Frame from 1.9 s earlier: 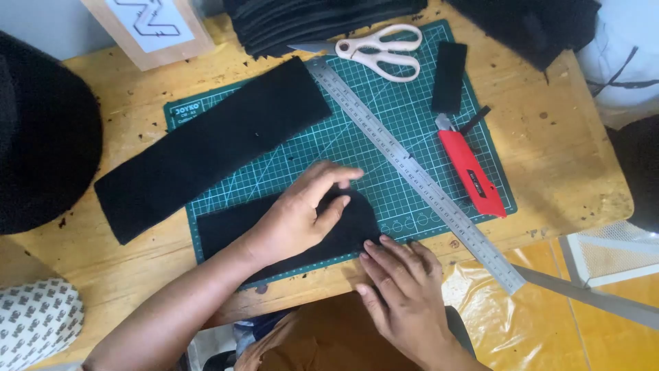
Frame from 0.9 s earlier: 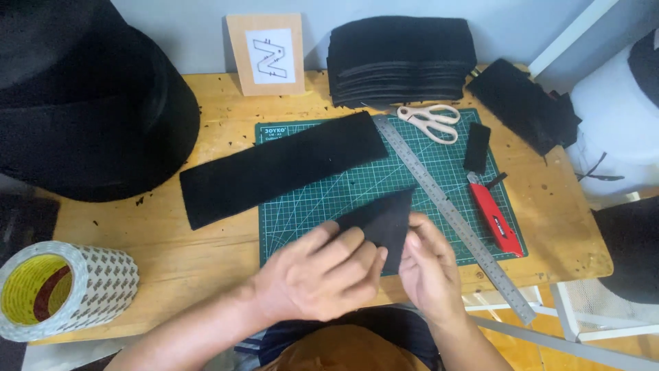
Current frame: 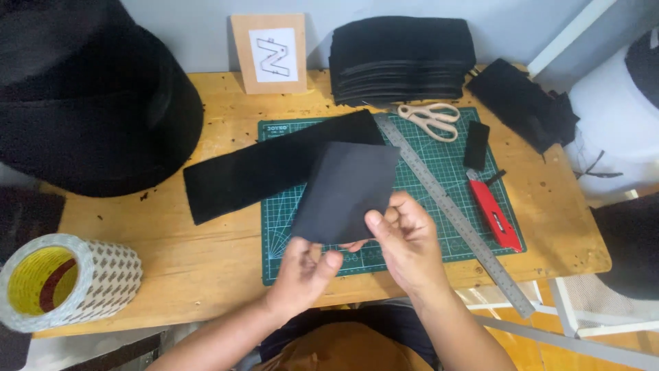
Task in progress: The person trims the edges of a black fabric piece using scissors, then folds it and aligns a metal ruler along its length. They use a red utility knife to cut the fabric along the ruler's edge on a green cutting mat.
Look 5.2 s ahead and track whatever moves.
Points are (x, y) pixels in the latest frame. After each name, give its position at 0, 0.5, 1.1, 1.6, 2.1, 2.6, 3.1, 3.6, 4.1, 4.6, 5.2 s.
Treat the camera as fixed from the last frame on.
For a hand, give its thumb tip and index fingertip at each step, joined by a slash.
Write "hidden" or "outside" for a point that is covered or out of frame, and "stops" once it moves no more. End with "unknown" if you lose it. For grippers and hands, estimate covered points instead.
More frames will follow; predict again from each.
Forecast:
short black fabric piece: (340, 194) (283, 212) (272, 217) (273, 220) (269, 219) (267, 217) (269, 216) (270, 218) (266, 224) (268, 227) (269, 229)
beige-handled scissors: (417, 115) (417, 115) (409, 113) (407, 119) (407, 125) (417, 230) (409, 251) (379, 278) (358, 274) (344, 277) (345, 276)
left hand: (339, 251)/(360, 239) (327, 210)/(320, 201) (321, 219)/(338, 245) (326, 228)/(316, 210) (322, 222)/(325, 209) (315, 222)/(313, 209) (320, 223)/(321, 209) (323, 227)/(326, 214) (321, 234)/(322, 219) (323, 237)/(323, 229) (325, 238)/(326, 251)
right hand: (373, 218)/(379, 207) (416, 160)/(423, 148) (433, 141)/(430, 122) (422, 139)/(435, 129) (427, 142)/(434, 145) (442, 251)/(411, 236) (405, 289)/(402, 264) (412, 287)/(375, 290) (360, 315)/(350, 280) (343, 318)/(340, 283) (342, 314)/(341, 282)

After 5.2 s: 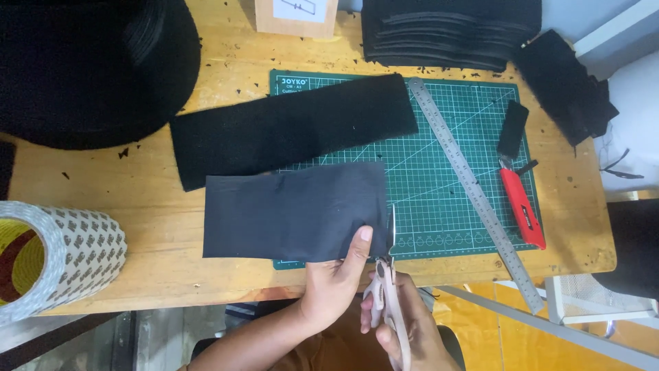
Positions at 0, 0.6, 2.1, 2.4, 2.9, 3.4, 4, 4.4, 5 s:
left hand: (365, 233)/(362, 246) (376, 237)/(368, 291) (373, 241)/(367, 281) (371, 239)/(368, 283) (369, 241)/(363, 273) (372, 241)/(367, 287) (371, 241)/(371, 280) (368, 237)/(383, 273) (367, 238)/(364, 259)
right hand: (384, 325)/(369, 277) (386, 329)/(365, 287) (379, 314)/(368, 291) (376, 314)/(369, 282) (376, 312)/(366, 285) (375, 310)/(367, 289) (374, 304)/(369, 277) (380, 303)/(361, 288) (370, 301)/(369, 299)

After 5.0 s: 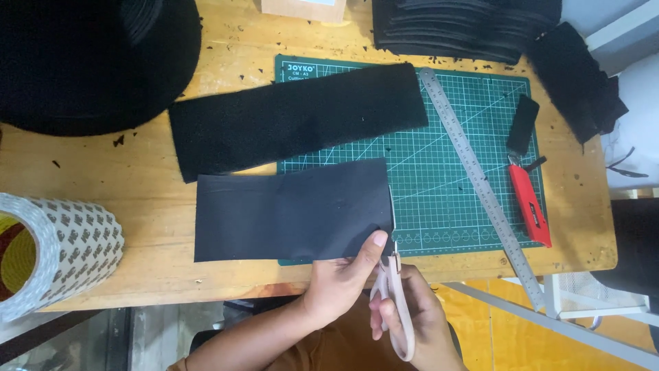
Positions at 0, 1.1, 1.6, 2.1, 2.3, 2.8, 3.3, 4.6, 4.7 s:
short black fabric piece: (293, 214) (332, 276) (371, 284) (340, 244) (337, 232) (348, 229) (353, 236) stops
beige-handled scissors: (393, 272) (462, 248) (468, 224) (465, 203) (453, 205) (466, 237) (455, 243) (448, 236) (448, 236)
left hand: (378, 237)/(373, 258) (378, 311)/(392, 281) (401, 220)/(402, 219) (405, 193)/(408, 192) (421, 193)/(414, 186) (414, 188)/(390, 190) (415, 193)/(395, 187) (405, 208)/(409, 197) (403, 206)/(407, 197)
right hand: (380, 301)/(377, 298) (437, 299)/(429, 247) (429, 253)/(446, 219) (420, 224)/(443, 203) (415, 230)/(438, 209) (448, 272)/(449, 234) (436, 277)/(465, 222) stops

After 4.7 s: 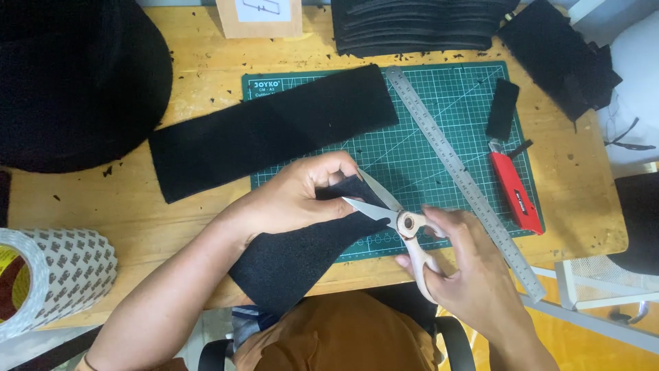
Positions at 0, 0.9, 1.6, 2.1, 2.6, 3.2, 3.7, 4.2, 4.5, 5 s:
beige-handled scissors: (414, 230) (413, 228) (413, 228) (413, 228) (411, 229) (411, 228) (410, 228) (435, 246) (426, 255) (408, 237)
left hand: (356, 205)/(358, 195) (359, 203)/(368, 192) (362, 201)/(368, 195) (364, 202)/(373, 194) (365, 205)/(370, 200) (367, 206)/(376, 197) (367, 206)/(376, 199) (360, 181)/(351, 194) (364, 187)/(346, 201) (365, 194)/(344, 206)
right hand: (403, 268)/(425, 213) (401, 265)/(421, 215) (402, 265)/(420, 213) (401, 264)/(421, 214) (400, 264)/(420, 217) (400, 265)/(416, 217) (397, 264)/(416, 215) (426, 283)/(422, 245) (419, 291)/(412, 255) (402, 275)/(400, 235)

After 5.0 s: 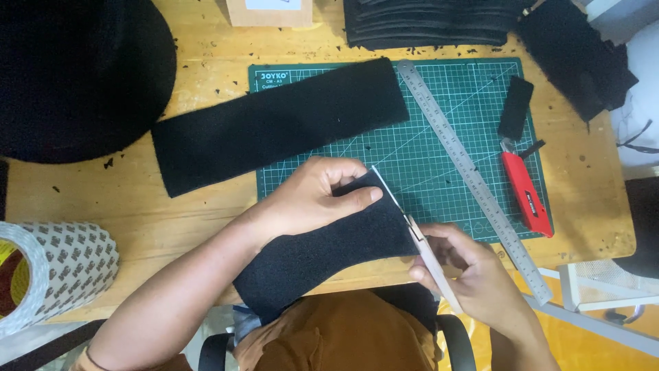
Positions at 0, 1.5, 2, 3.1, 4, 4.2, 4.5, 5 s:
short black fabric piece: (325, 239) (297, 170) (291, 178) (339, 153) (347, 138) (343, 146) (343, 146) (385, 123)
beige-handled scissors: (418, 237) (475, 131) (483, 134) stops
long black fabric strip: (280, 125) (280, 125) (280, 125) (280, 125) (280, 125) (280, 125) (265, 127) (282, 72)
left hand: (379, 193)/(357, 206) (261, 72)/(280, 53) (260, 77)/(278, 52) (319, 108)/(327, 90) (323, 116)/(330, 113) (309, 103)/(316, 110) (298, 110)/(302, 93) (290, 108)/(289, 85)
right hand: (413, 275)/(411, 235) (455, 136)/(474, 107) (359, 119)/(363, 87) (386, 97)/(378, 102) (396, 98)/(395, 91) (391, 100)/(388, 95) (392, 102)/(387, 96) (438, 78)/(437, 65)

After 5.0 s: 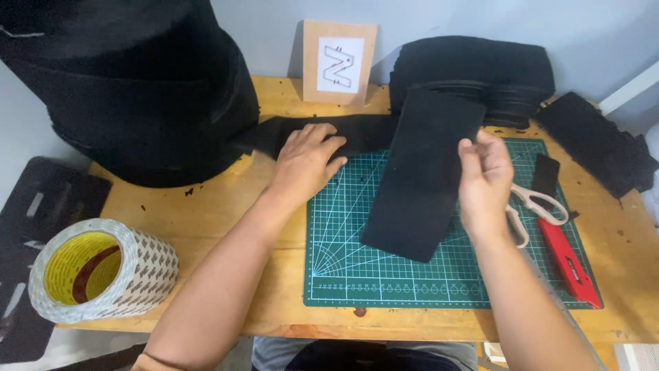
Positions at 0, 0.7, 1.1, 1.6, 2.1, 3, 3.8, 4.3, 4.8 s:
short black fabric piece: (424, 173) (386, 241) (381, 245) (381, 245) (381, 245) (364, 237) (364, 226) (356, 217) (353, 216)
long black fabric strip: (335, 136) (343, 109) (351, 118) (422, 148) (413, 167) (591, 140) (555, 153) stops
left hand: (341, 161)/(343, 143) (330, 118)/(328, 112) (319, 112)/(324, 101) (373, 175)/(392, 162) (359, 160)/(383, 152) (372, 191)/(347, 153) (354, 176)/(337, 149) (313, 172)/(314, 164) (325, 198)/(327, 171)
right hand: (469, 143)/(468, 133) (401, 177)/(389, 165) (384, 190)/(389, 162) (412, 183)/(449, 130) (431, 179)/(451, 171) (570, 133)/(623, 145) (352, 257)/(339, 227) (347, 235)/(335, 212) (345, 244)/(336, 212)

